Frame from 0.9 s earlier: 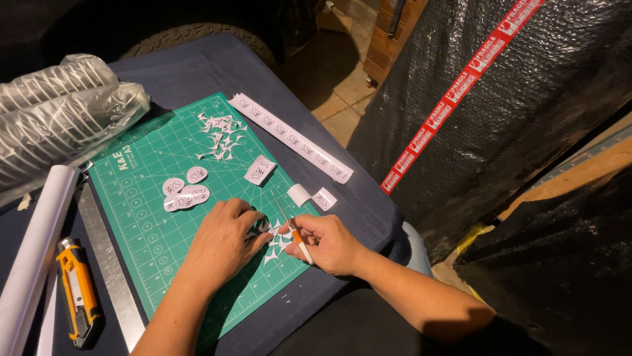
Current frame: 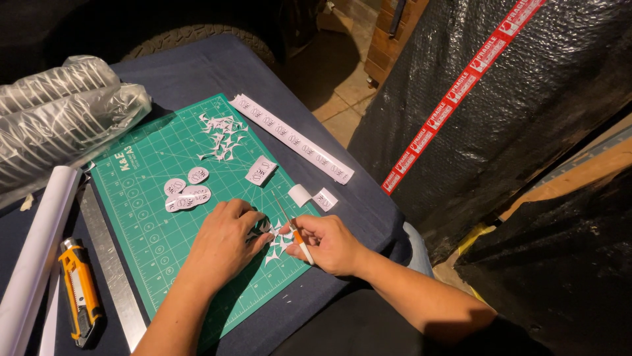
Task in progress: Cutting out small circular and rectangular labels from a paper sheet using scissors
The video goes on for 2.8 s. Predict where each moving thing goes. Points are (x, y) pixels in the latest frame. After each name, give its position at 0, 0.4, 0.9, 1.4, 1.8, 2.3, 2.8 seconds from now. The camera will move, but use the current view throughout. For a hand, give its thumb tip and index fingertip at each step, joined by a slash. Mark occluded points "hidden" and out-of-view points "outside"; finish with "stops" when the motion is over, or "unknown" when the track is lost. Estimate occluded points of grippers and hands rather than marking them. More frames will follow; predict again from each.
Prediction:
orange and white scissors: (295, 235) (299, 234) (339, 177) (338, 180) (301, 217) (304, 197) (289, 202)
small rectangular printed label: (324, 200) (324, 200) (324, 200) (319, 188) (300, 199) (272, 216) (260, 215)
left hand: (266, 236)/(261, 219) (266, 236)/(262, 219) (263, 235)/(258, 222) (263, 229)/(258, 219) (280, 228)/(281, 219) (267, 213)/(266, 206) (268, 218)/(272, 220)
right hand: (287, 247)/(287, 238) (287, 245)/(286, 232) (327, 188)/(338, 168) (327, 188)/(330, 170) (289, 224)/(285, 205) (280, 217)/(284, 191) (275, 222)/(275, 214)

